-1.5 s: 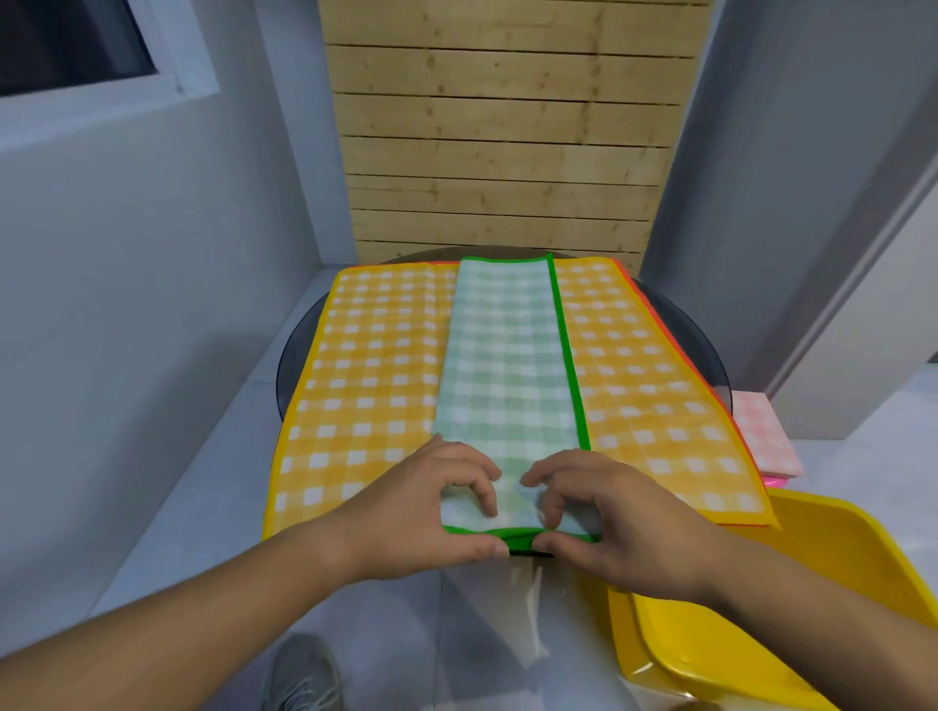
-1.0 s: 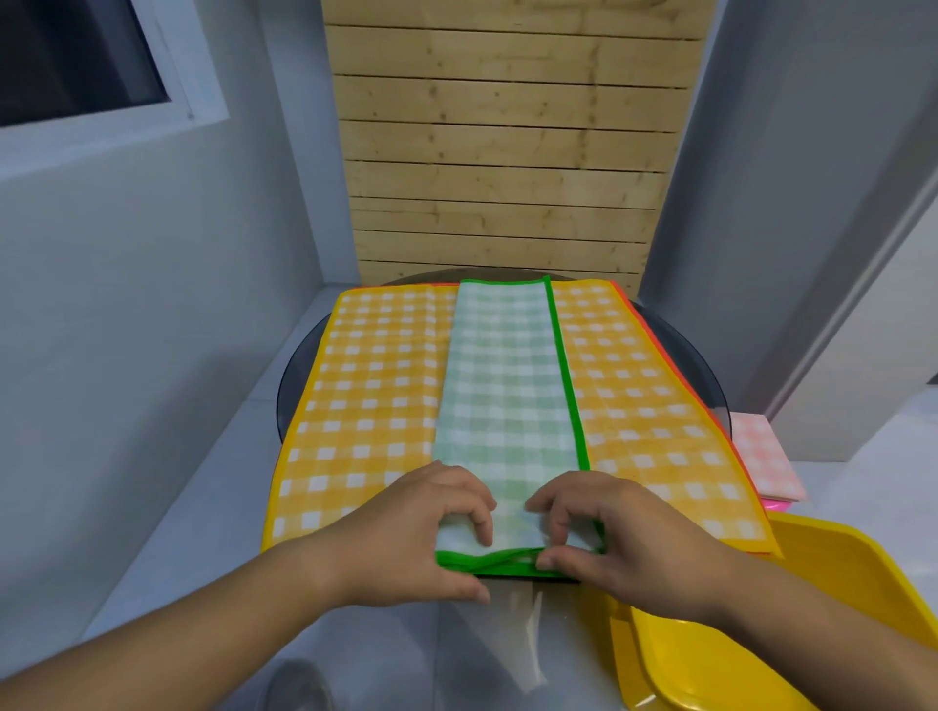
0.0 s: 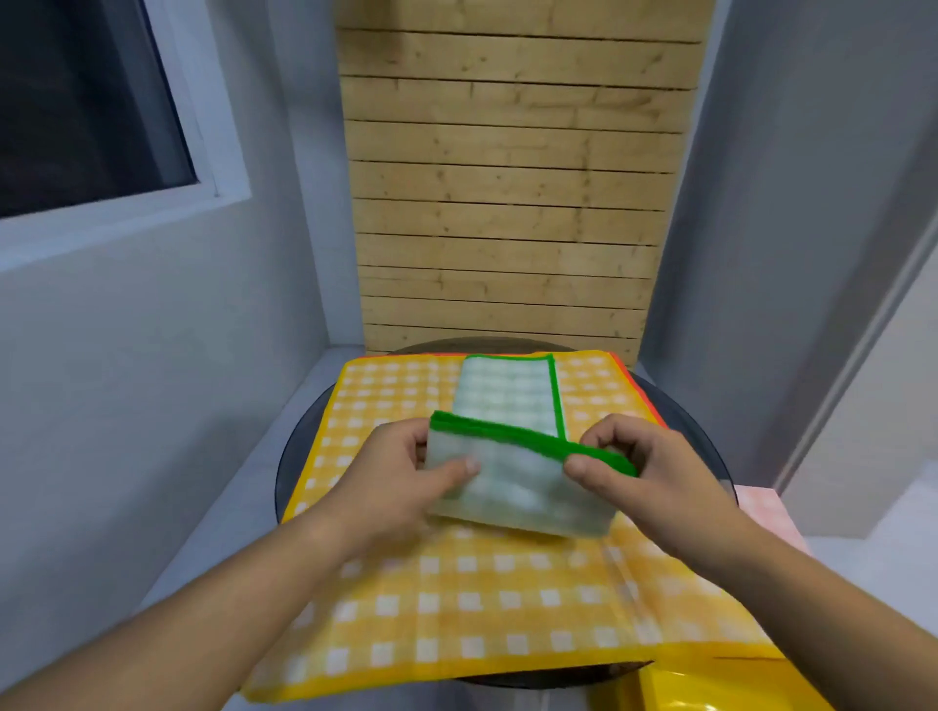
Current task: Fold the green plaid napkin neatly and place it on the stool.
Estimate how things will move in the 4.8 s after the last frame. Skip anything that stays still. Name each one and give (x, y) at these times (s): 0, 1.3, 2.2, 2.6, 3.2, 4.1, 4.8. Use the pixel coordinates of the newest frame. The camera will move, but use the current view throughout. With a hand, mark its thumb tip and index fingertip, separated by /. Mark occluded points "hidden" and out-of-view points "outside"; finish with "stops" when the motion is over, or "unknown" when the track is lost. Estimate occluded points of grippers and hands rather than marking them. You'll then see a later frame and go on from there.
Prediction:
left hand: (469, 466)/(476, 448) (482, 506)/(460, 468) (457, 510)/(454, 467) (468, 523)/(463, 476) (474, 505)/(471, 506) (441, 458)/(463, 438) (458, 475)/(460, 460)
right hand: (565, 462)/(572, 461) (521, 496)/(547, 470) (569, 515)/(566, 470) (569, 520)/(563, 479) (555, 530)/(553, 506) (581, 472)/(573, 450) (559, 488)/(575, 438)

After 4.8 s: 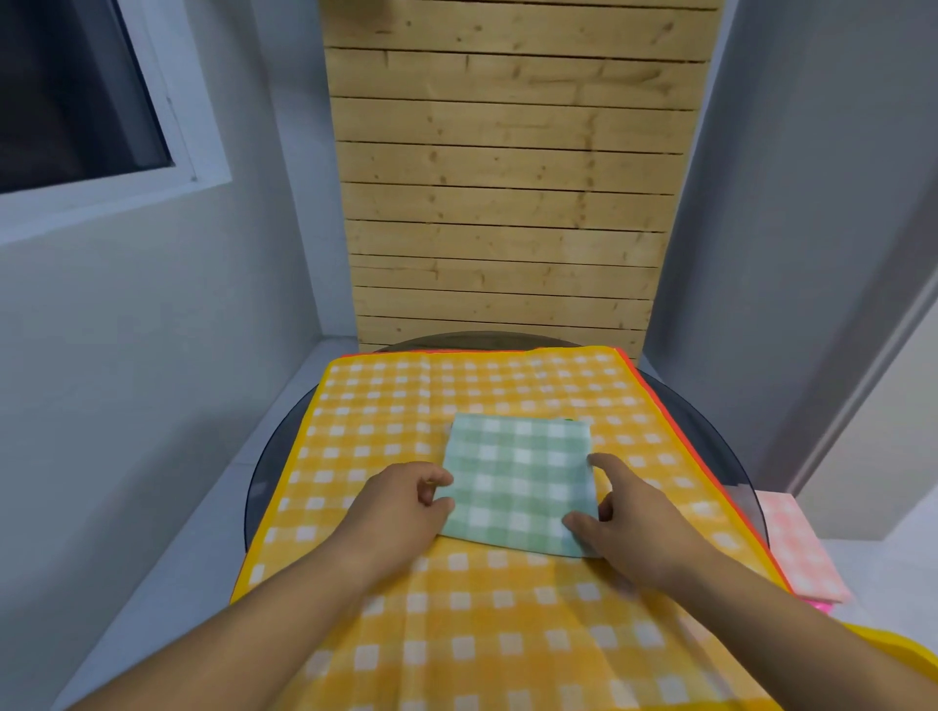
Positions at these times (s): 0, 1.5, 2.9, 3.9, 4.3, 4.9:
green plaid napkin: (519, 482) (516, 483) (653, 449) (803, 544) (759, 530) (761, 534)
left hand: (451, 493)/(453, 474) (436, 522)/(447, 483) (599, 467)/(609, 408) (792, 543)/(755, 506) (738, 527)/(723, 498) (753, 536)/(701, 496)
right hand: (565, 509)/(583, 449) (605, 540)/(563, 516) (744, 456)/(743, 406) (882, 547)/(859, 524) (831, 536)/(808, 518) (825, 536)/(817, 522)

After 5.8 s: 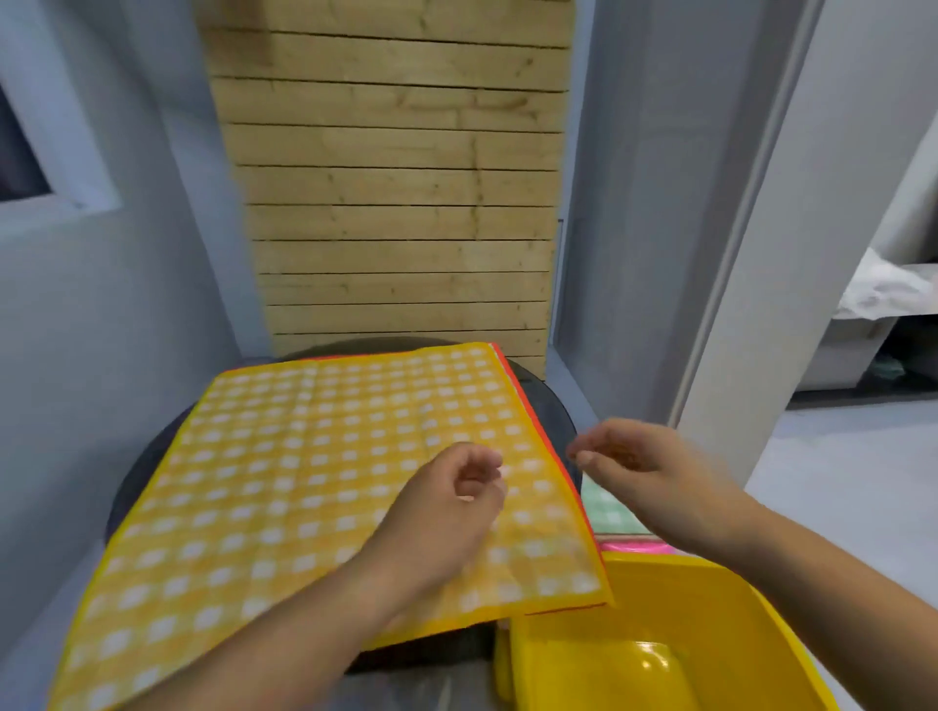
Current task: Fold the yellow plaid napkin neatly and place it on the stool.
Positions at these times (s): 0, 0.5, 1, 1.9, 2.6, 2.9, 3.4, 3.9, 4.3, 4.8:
yellow plaid napkin: (344, 476) (344, 476) (395, 477) (387, 459) (419, 434) (412, 442) (407, 439) (390, 428) (389, 425) (392, 474)
left hand: (502, 481)/(509, 467) (309, 678)/(326, 589) (298, 676)/(311, 601) (285, 530)/(269, 530) (330, 373)/(311, 382) (334, 393)/(321, 404) (337, 400)/(337, 405) (349, 475)/(350, 473) (347, 477)/(346, 483) (331, 552)/(330, 549)
right hand: (577, 451)/(563, 453) (348, 663)/(359, 612) (335, 664)/(351, 612) (334, 512)/(347, 513) (438, 368)/(446, 377) (440, 382)/(444, 397) (441, 393)/(442, 397) (403, 481)/(406, 479) (409, 468)/(408, 476) (397, 546)/(398, 554)

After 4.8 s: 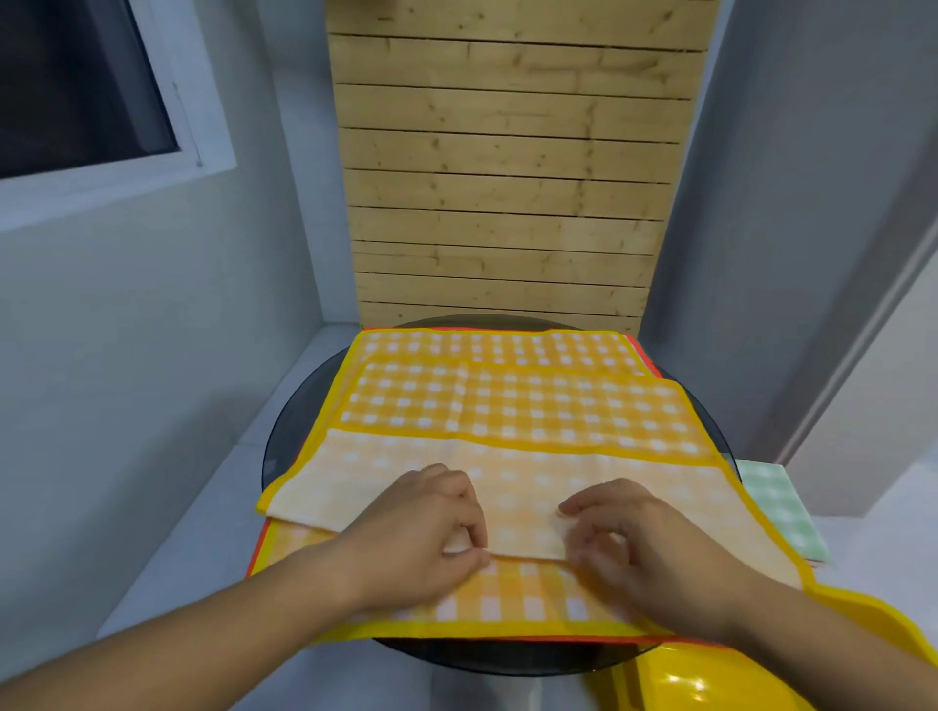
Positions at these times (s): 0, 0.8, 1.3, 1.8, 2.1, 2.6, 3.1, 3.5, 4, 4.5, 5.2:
yellow plaid napkin: (520, 462) (516, 462) (511, 468) (524, 460) (524, 460) (523, 463) (524, 460) (552, 470) (540, 493) (538, 499) (531, 508)
left hand: (498, 546)/(489, 540) (516, 539)/(508, 481) (396, 502)/(399, 452) (519, 491)/(514, 442) (522, 494)/(521, 443) (524, 488)/(519, 434) (522, 484)/(516, 427) (526, 452)/(534, 386) (523, 564)/(543, 509) (522, 563)/(546, 519) (515, 481)/(521, 433)
right hand: (568, 548)/(566, 556) (529, 537)/(526, 486) (529, 540)/(524, 486) (537, 540)/(539, 482) (643, 497)/(657, 484) (550, 370)/(559, 360) (557, 343)/(565, 356) (586, 396)/(590, 405) (584, 560)/(583, 562) (578, 571)/(574, 566) (543, 485)/(543, 438)

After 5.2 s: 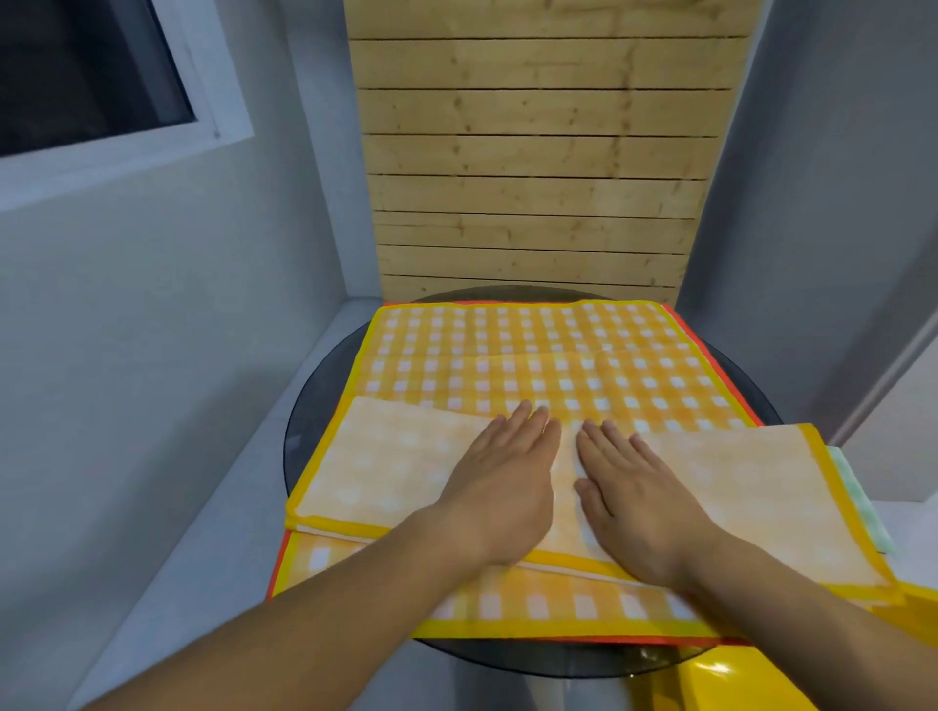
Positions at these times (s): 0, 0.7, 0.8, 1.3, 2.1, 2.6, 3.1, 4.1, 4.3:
yellow plaid napkin: (567, 491) (567, 491) (567, 491) (567, 491) (547, 497) (538, 487) (536, 477) stops
left hand: (547, 466)/(554, 414) (527, 437)/(528, 392) (557, 453)/(553, 407) (558, 460)/(545, 407) (516, 452)/(498, 417) (499, 431)/(480, 426) (499, 500)/(471, 434) outside/(503, 670) outside/(503, 671)
right hand: (577, 470)/(577, 420) (579, 475)/(575, 422) (578, 473)/(578, 421) (716, 461)/(734, 421) (612, 485)/(599, 463) (611, 479)/(598, 473) (609, 523)/(594, 491) outside/(598, 678) outside/(601, 677)

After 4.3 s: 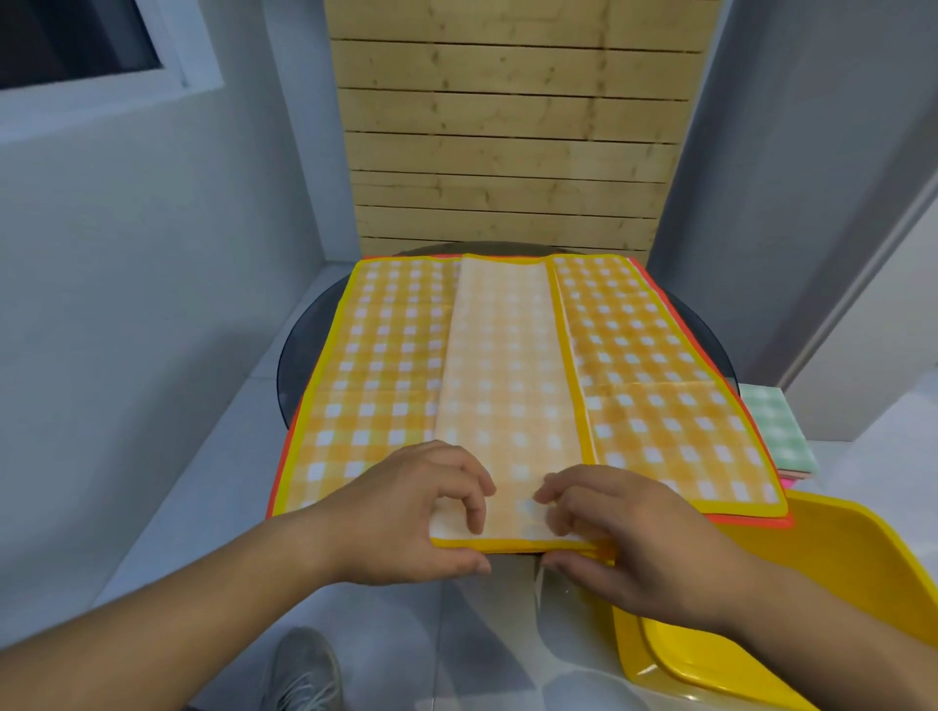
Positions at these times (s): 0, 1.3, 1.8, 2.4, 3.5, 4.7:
yellow plaid napkin: (510, 393) (513, 343) (510, 342) (510, 346) (509, 342) (514, 359)
left hand: (493, 567)/(481, 537) (490, 302)/(463, 292) (502, 381)/(473, 353) (467, 386)/(469, 350) (472, 413)/(461, 395) (449, 265)/(448, 279)
right hand: (544, 556)/(560, 536) (561, 366)/(577, 317) (537, 375)/(552, 364) (547, 393)/(558, 364) (555, 405)/(557, 406) (577, 361)/(568, 354)

